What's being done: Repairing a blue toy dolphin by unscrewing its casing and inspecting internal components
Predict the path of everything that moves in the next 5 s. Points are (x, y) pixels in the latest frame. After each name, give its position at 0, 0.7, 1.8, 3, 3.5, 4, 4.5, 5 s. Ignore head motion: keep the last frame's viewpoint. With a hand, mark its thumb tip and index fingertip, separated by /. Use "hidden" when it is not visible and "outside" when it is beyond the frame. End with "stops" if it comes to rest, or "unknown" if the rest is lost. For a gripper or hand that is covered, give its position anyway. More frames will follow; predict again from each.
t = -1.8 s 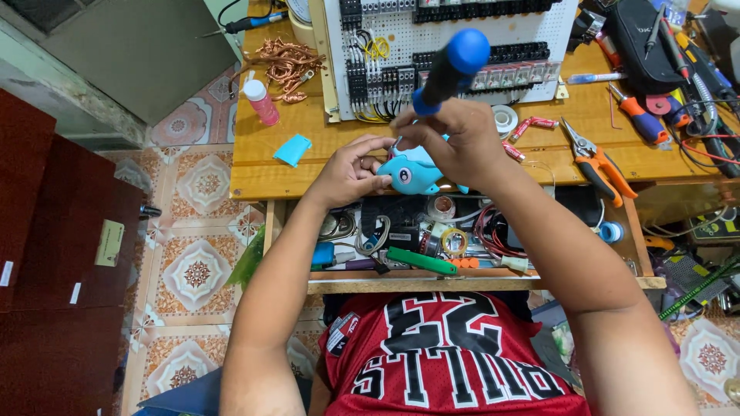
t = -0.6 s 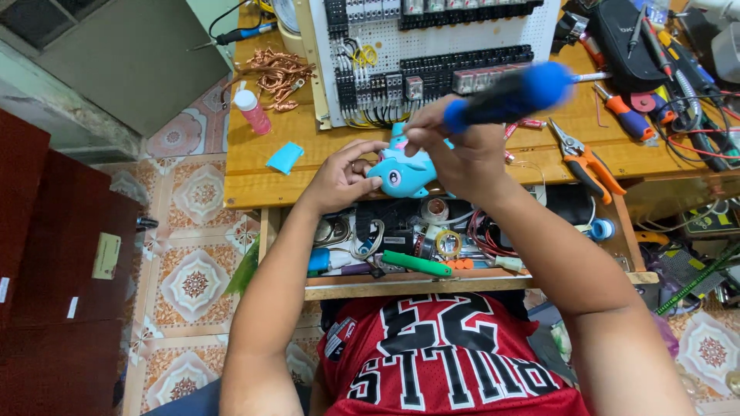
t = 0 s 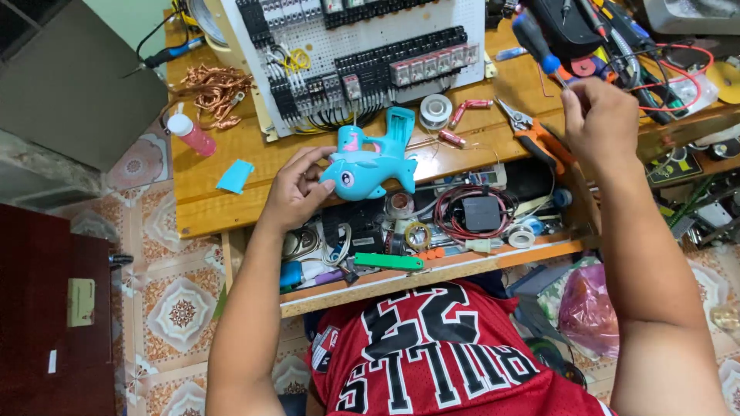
long blue and black screwdriver: (548, 60) (541, 84) stops
left hand: (333, 180)/(336, 150) (332, 175)/(334, 149) (329, 173)/(329, 146) (325, 175)/(333, 149) (324, 171)/(331, 145) stops
right hand: (568, 93)/(567, 95) (543, 108)/(547, 94) (487, 130)/(490, 128) (414, 132)/(414, 129) (390, 143)/(391, 136) (373, 140)/(379, 138) (370, 142)/(378, 142) (376, 140)/(382, 139)

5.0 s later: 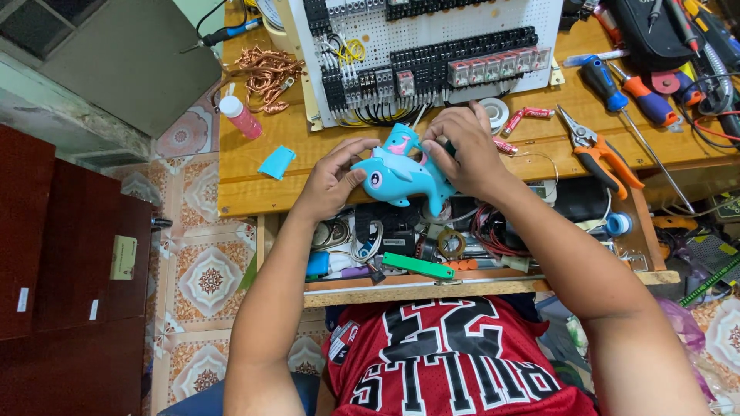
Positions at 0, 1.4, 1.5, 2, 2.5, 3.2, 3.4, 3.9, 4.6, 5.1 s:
right hand: (424, 142)/(431, 142) (419, 146)/(426, 146) (419, 146)/(426, 146) (472, 105)/(468, 109) (554, 139)/(553, 131) (542, 139)/(540, 146) (540, 137)/(547, 140) (500, 136)/(500, 133) (468, 133)/(471, 133) (466, 139)/(464, 135)

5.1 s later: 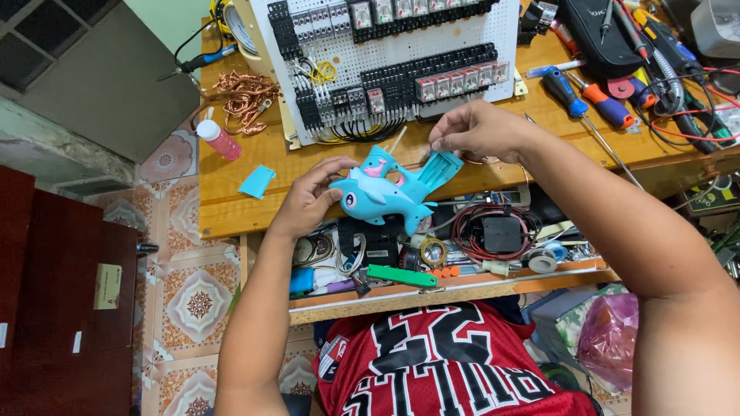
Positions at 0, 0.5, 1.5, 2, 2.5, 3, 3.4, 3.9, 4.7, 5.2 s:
long blue and black screwdriver: (575, 105) (575, 105) (575, 105) (575, 105) (575, 105) (575, 105) (575, 105) (575, 105) (665, 51) (531, 112)
right hand: (437, 151)/(435, 147) (437, 153)/(435, 149) (492, 130)/(494, 126) (503, 151)/(501, 148) (456, 174)/(461, 169) (395, 193)/(407, 188) (394, 191)/(406, 181) (585, 106)/(599, 106) (625, 80)/(633, 71) (461, 135)/(459, 131)

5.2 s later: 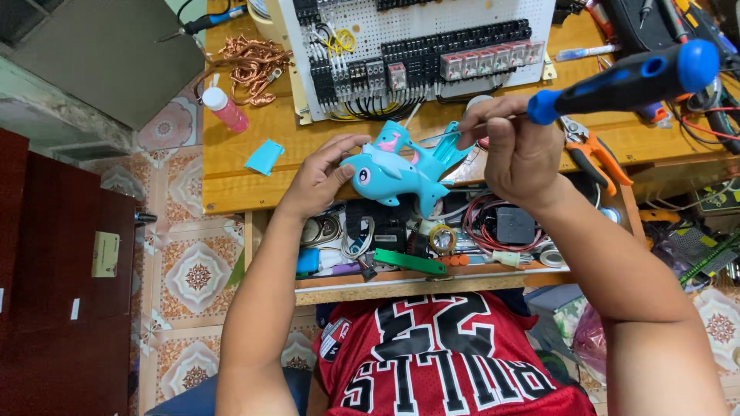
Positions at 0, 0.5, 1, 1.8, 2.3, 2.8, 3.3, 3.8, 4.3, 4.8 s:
long blue and black screwdriver: (572, 99) (533, 103) (536, 89) (459, 111) (455, 66) (456, 67) (452, 67) (450, 67) (464, 58) (470, 50)
right hand: (494, 122)/(490, 117) (467, 123)/(465, 121) (473, 113)/(469, 112) (421, 123)/(434, 115) (413, 113)/(416, 114) (415, 117)/(423, 114) (408, 119)/(413, 112) (414, 118)/(415, 114) (412, 114)/(418, 109) (559, 10)/(415, 79)

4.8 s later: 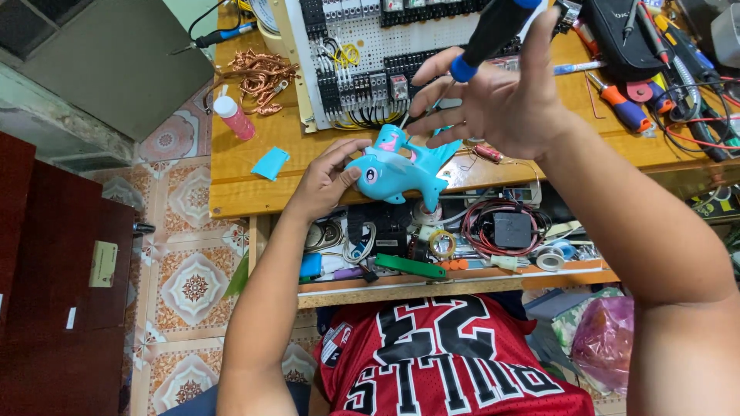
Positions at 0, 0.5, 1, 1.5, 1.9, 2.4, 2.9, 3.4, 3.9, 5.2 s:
long blue and black screwdriver: (472, 58) (471, 64) (489, 65) (496, 97) (509, 142) (521, 153) (486, 163) (487, 117) (484, 124) (485, 128)
right hand: (550, 24)/(420, 87) (538, 28)/(438, 53) (554, 20)/(473, 48) (473, 106)/(511, 67) (495, 139)/(526, 120) (509, 143)/(553, 116) (468, 190)/(502, 120) (441, 144)/(435, 142) (429, 151)/(434, 148) (422, 156)/(419, 145)

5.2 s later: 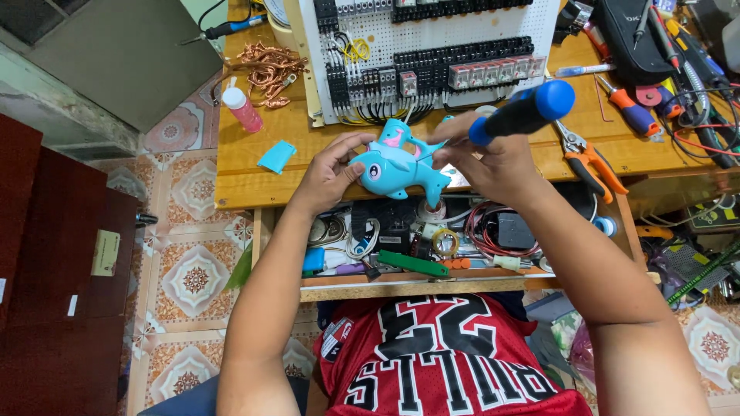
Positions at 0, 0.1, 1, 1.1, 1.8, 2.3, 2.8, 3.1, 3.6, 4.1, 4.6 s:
long blue and black screwdriver: (497, 124) (500, 127) (492, 121) (493, 120) (621, 93) (559, 65) (551, 66) (545, 69) (530, 46) (530, 45) (523, 43)
right hand: (432, 150)/(429, 139) (432, 153)/(434, 146) (427, 151)/(433, 147) (433, 149)/(436, 147) (521, 107)/(501, 115) (504, 91)/(492, 99) (498, 91)/(483, 102) (495, 95)/(481, 104) (479, 86)/(474, 86) (473, 84)/(473, 89) (464, 84)/(475, 92)

